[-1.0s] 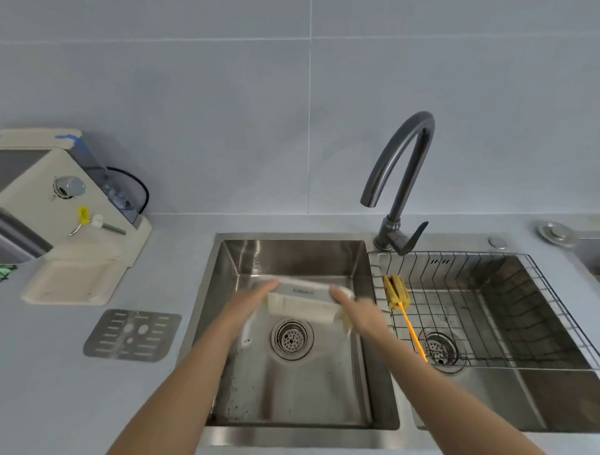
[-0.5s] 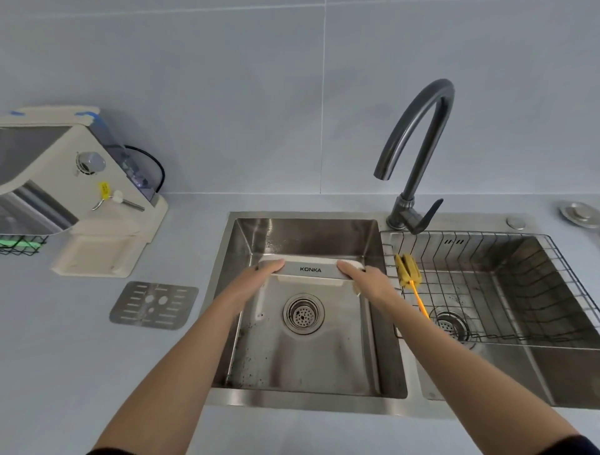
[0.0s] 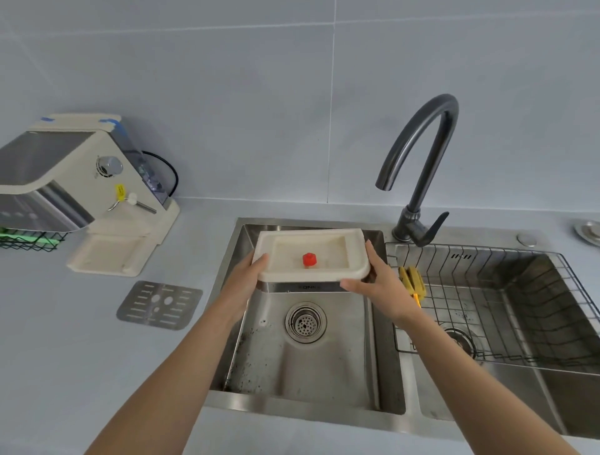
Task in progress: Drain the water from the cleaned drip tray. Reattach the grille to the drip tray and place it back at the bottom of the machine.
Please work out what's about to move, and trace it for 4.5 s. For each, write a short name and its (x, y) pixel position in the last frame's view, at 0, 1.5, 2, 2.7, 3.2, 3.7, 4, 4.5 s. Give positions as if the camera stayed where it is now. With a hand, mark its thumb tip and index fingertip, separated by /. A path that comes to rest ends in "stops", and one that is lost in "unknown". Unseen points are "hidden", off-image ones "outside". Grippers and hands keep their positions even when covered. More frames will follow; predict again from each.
cream plastic drip tray with red float: (310, 258) (136, 348) (140, 364) (137, 370) stops
slotted metal grille: (159, 305) (159, 305) (159, 305) (161, 304) (165, 306) (159, 301) (154, 289) (122, 343)
left hand: (266, 255)/(271, 247) (74, 355)/(91, 338) (80, 368)/(83, 358) (130, 317)/(150, 279) (137, 321)/(154, 282) (130, 320)/(145, 276) (123, 307)/(128, 270) (81, 361)/(90, 327)
right hand: (338, 280)/(352, 234) (148, 367)/(147, 342) (147, 384)/(167, 362) (171, 326)/(192, 290) (174, 329)/(200, 285) (177, 327)/(187, 290) (168, 313)/(192, 274) (141, 360)/(175, 332)

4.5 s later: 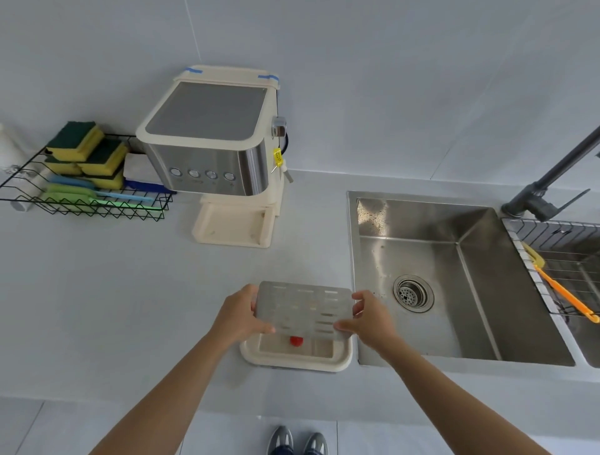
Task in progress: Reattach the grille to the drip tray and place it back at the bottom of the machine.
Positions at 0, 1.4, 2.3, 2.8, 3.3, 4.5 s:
cream plastic drip tray with red float: (296, 341) (297, 332) (274, 312) (230, 270) (233, 255) (241, 236)
slotted metal grille: (303, 311) (297, 329) (273, 309) (221, 262) (221, 246) (234, 225)
left hand: (276, 329)/(264, 296) (274, 336)/(253, 314) (247, 321)/(232, 304) (200, 270)/(187, 258) (203, 250)/(193, 241) (216, 224)/(203, 222)
right hand: (336, 326)/(350, 299) (332, 336)/(346, 314) (314, 309)/(315, 297) (255, 263)/(259, 260) (251, 246)/(256, 247) (254, 225)/(267, 232)

